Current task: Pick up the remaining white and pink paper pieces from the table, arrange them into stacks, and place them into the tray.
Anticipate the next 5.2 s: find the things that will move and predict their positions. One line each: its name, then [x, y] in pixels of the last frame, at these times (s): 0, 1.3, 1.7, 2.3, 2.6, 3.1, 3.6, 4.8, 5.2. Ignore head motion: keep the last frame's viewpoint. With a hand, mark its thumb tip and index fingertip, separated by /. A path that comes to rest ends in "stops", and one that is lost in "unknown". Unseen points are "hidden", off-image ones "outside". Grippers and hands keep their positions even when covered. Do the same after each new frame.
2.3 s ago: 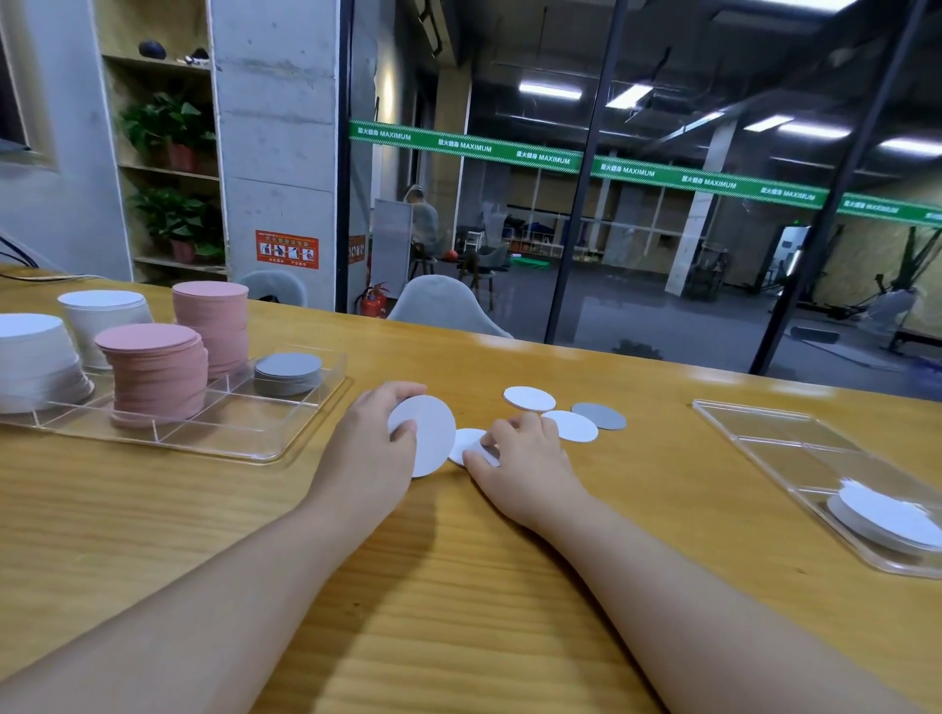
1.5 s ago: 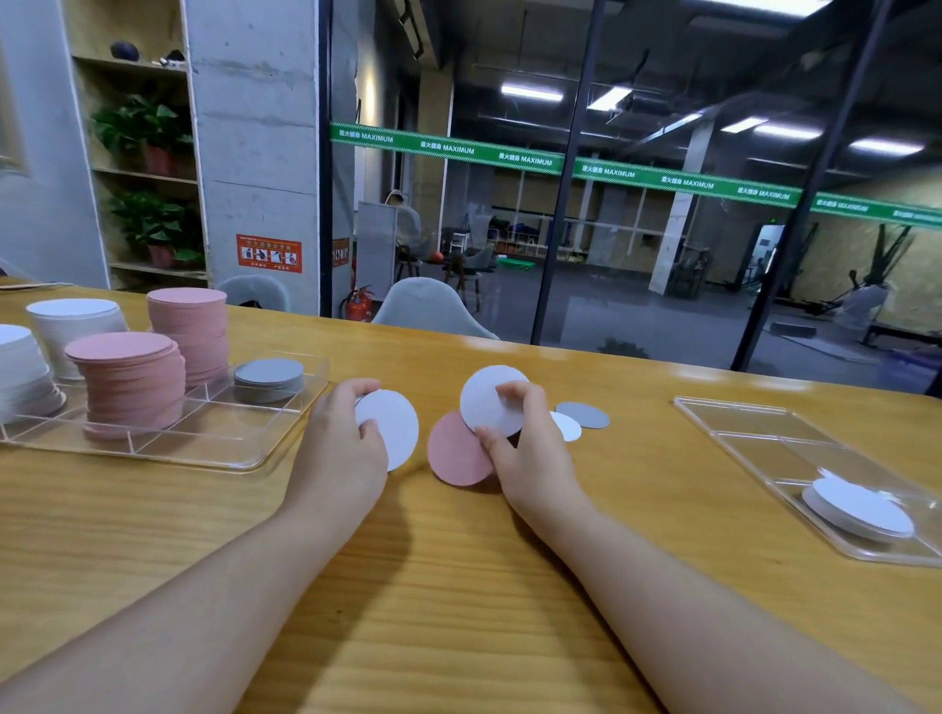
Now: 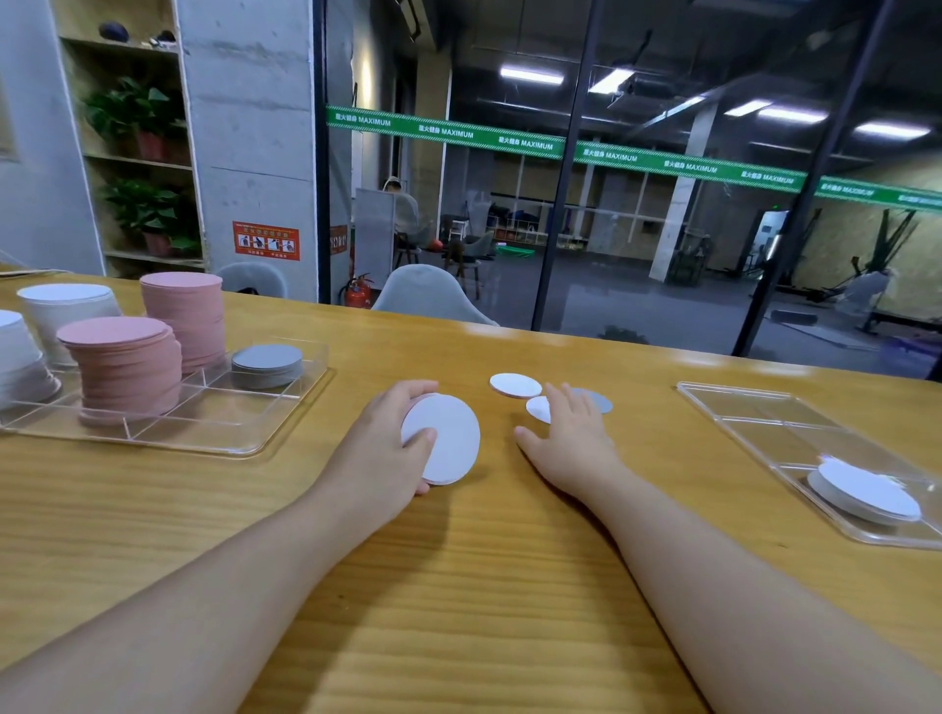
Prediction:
stack of white paper discs: [440, 439] [436, 436] [436, 435] [435, 431] [436, 425] [431, 427] [432, 427] [426, 439] [426, 418]
white paper disc: [440, 439] [436, 435] [436, 434] [435, 431] [433, 423] [428, 423] [429, 424] hidden hidden
white paper disc: [549, 409] [549, 410] [555, 412] [502, 430] [451, 430] [444, 426] [443, 425] hidden hidden
white paper disc: [515, 384] [515, 384] [515, 384] [515, 384] [515, 384] [511, 384] [547, 392] [449, 445] [437, 436]
right hand: [518, 425]/[547, 381] [538, 407]/[542, 395] [540, 410]/[542, 381] [518, 420]/[524, 420] [480, 409]/[485, 420] [485, 387]/[520, 360] [521, 386]/[550, 379] [416, 470]/[444, 383] [441, 435]/[474, 361]

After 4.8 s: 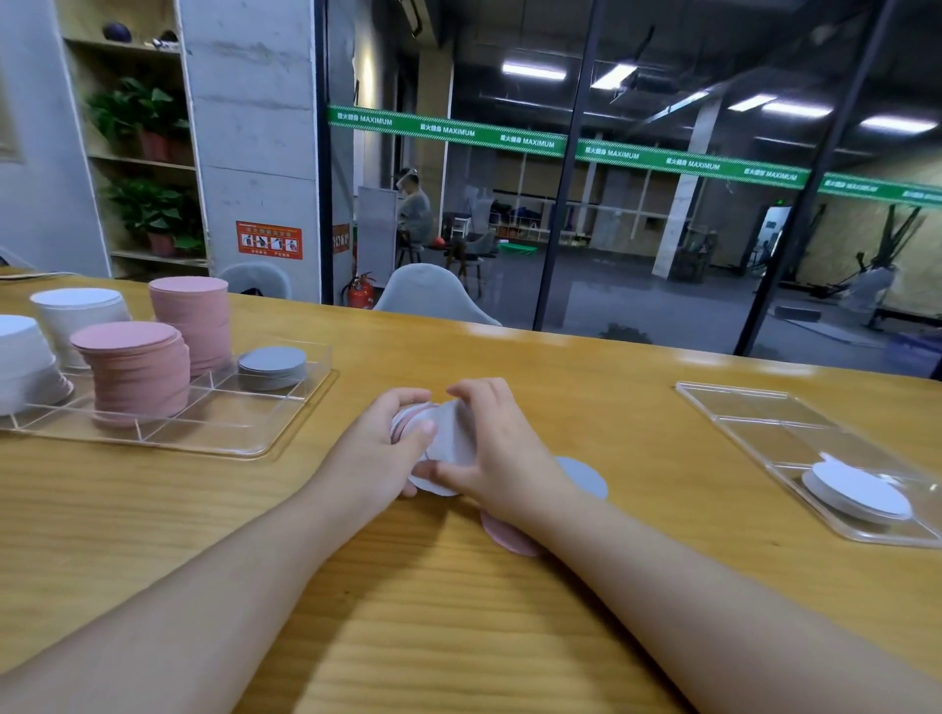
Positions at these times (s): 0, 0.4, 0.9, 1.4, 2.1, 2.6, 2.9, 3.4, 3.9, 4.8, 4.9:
stack of white paper discs: [427, 440] [427, 420] [440, 433] [443, 440] [438, 448] [435, 456] [435, 457] [437, 462] [455, 466] [423, 446] [423, 447]
pink paper disc: hidden hidden hidden hidden hidden hidden hidden [460, 435] [471, 435] [496, 484] [499, 490]
left hand: [430, 416]/[435, 390] [423, 419]/[435, 369] [420, 403]/[439, 399] [434, 425]/[446, 401] [440, 451]/[468, 395] [457, 438]/[464, 393] [450, 429]/[474, 409] [443, 423]/[469, 386] [468, 429]/[477, 394] [455, 437]/[428, 399] [454, 435]/[427, 398]
right hand: [417, 470]/[445, 385] [441, 436]/[474, 363] [455, 430]/[460, 405] [440, 457]/[449, 391] [420, 465]/[442, 419] [427, 459]/[436, 422] [437, 450]/[437, 421] [447, 440]/[438, 416] [456, 431]/[446, 422] [504, 539]/[508, 492] [504, 537]/[507, 489]

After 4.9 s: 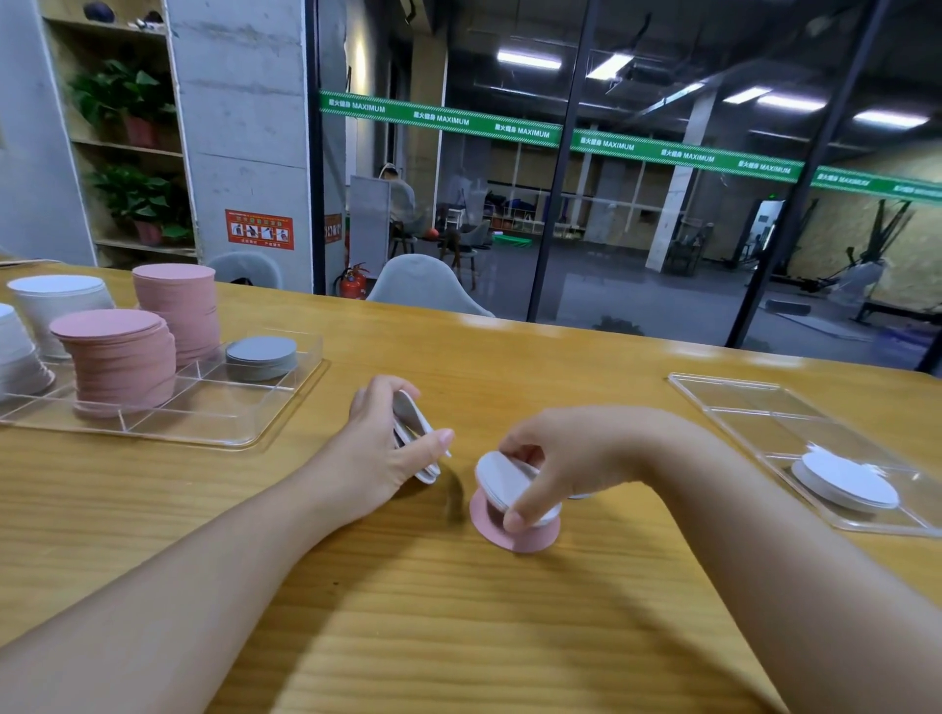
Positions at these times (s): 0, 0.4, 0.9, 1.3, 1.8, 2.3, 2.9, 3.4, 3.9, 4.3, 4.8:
stack of white paper discs: [415, 437] [416, 438] [428, 436] [418, 431] [432, 446] [432, 435] [428, 430] [231, 318] outside outside outside
pink paper disc: [492, 480] [505, 505] [500, 506] [500, 506] [500, 506] [500, 506] [500, 506] [500, 506] hidden hidden hidden
left hand: [447, 425]/[419, 388] [452, 428]/[434, 385] [451, 390]/[463, 374] [438, 378]/[451, 380] [473, 434]/[457, 422] [458, 382]/[453, 385] [449, 440]/[470, 373] [284, 327]/[289, 279] [7, 283]/[19, 239] outside/[49, 284] [18, 318]/[47, 282]
right hand: [497, 527]/[501, 479] [499, 520]/[503, 481] [412, 472]/[413, 420] [390, 488]/[411, 390] [393, 505]/[412, 391] [395, 483]/[407, 397] [386, 494]/[418, 390] [288, 470]/[337, 347] [291, 443]/[316, 399] stops

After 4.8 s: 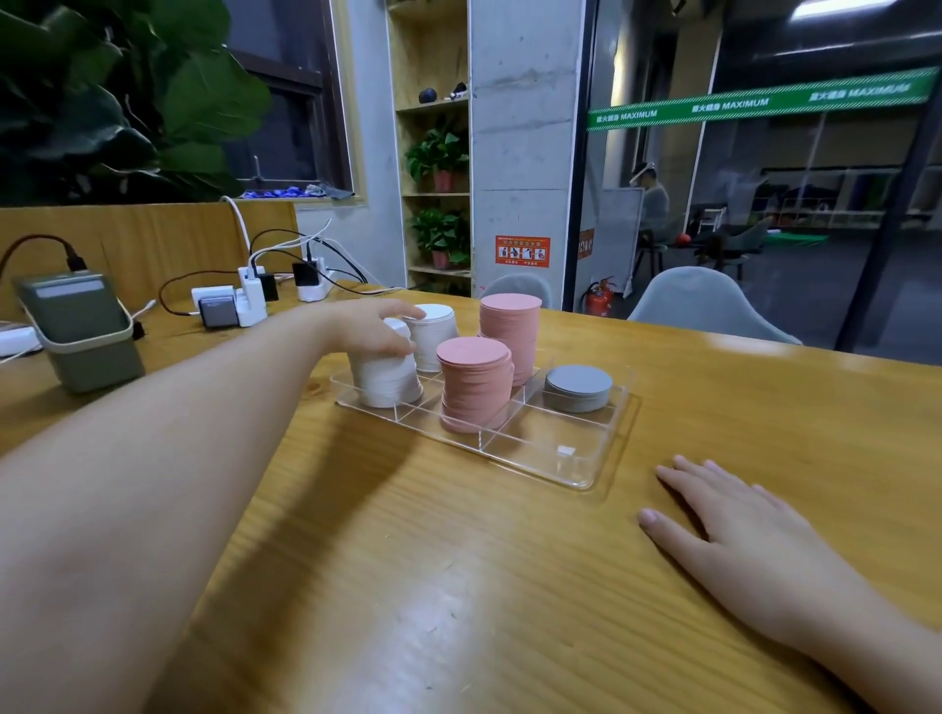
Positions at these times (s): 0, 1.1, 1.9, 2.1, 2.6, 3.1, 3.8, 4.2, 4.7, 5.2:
pink paper disc: hidden outside outside outside [848, 491] [475, 280] [477, 343] stops
gray paper disc: hidden outside outside outside outside [713, 422] [595, 366] [573, 372] stops
pink paper disc: hidden outside outside outside [915, 515] [480, 280] [479, 343] [486, 342] [481, 342] hidden
left hand: [412, 342]/[427, 312] outside outside [903, 532]/outside [758, 460]/[870, 418] [437, 282]/[455, 228] [447, 319]/[467, 319] [505, 344]/[484, 320] [491, 341]/[468, 317] [607, 386]/[556, 324]
right hand: [637, 495]/[646, 441] outside outside outside outside [751, 419]/[749, 407] [630, 363]/[624, 356] [605, 367]/[597, 356] [613, 373]/[600, 370] [700, 412]/[709, 397]

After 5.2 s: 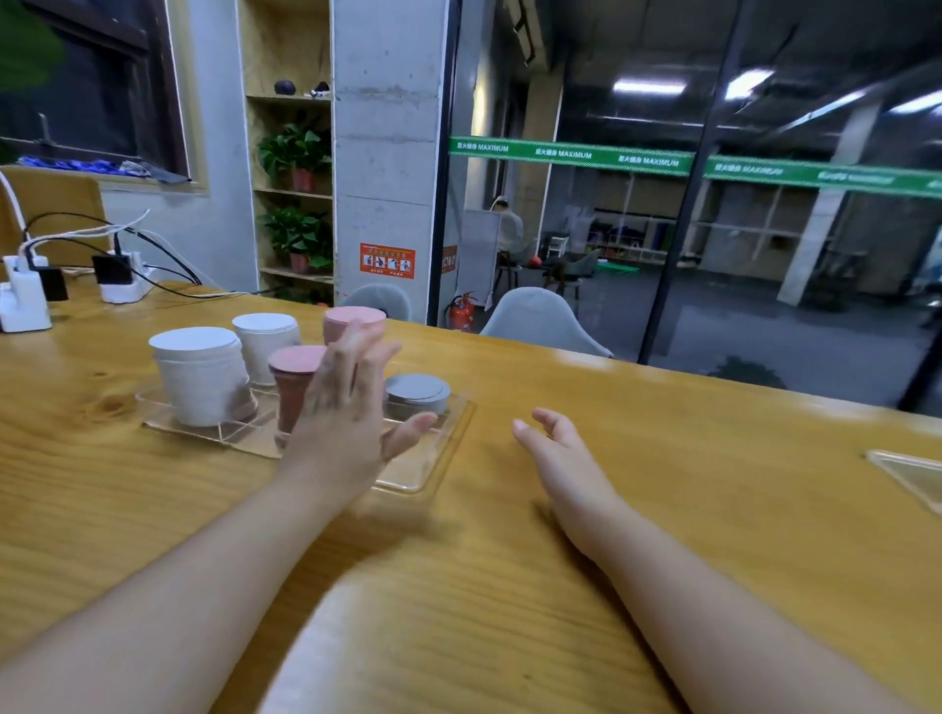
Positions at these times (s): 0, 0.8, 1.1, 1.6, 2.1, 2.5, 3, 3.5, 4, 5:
short stack of white paper discs: outside outside outside outside outside outside [707, 493] [454, 447] [409, 400] [390, 436]
left hand: [433, 398]/[392, 340] [754, 592]/[707, 482] [774, 604]/[750, 524] [768, 596]/[745, 522] [767, 592]/[739, 511] [779, 561]/[736, 497] [649, 474]/[637, 414] [430, 433]/[440, 382] [372, 406]/[393, 372] [359, 425]/[378, 384]
right hand: [515, 417]/[526, 403] outside outside outside outside outside [637, 522]/[668, 416] [426, 485]/[452, 380] [403, 432]/[417, 351] [383, 458]/[382, 402]

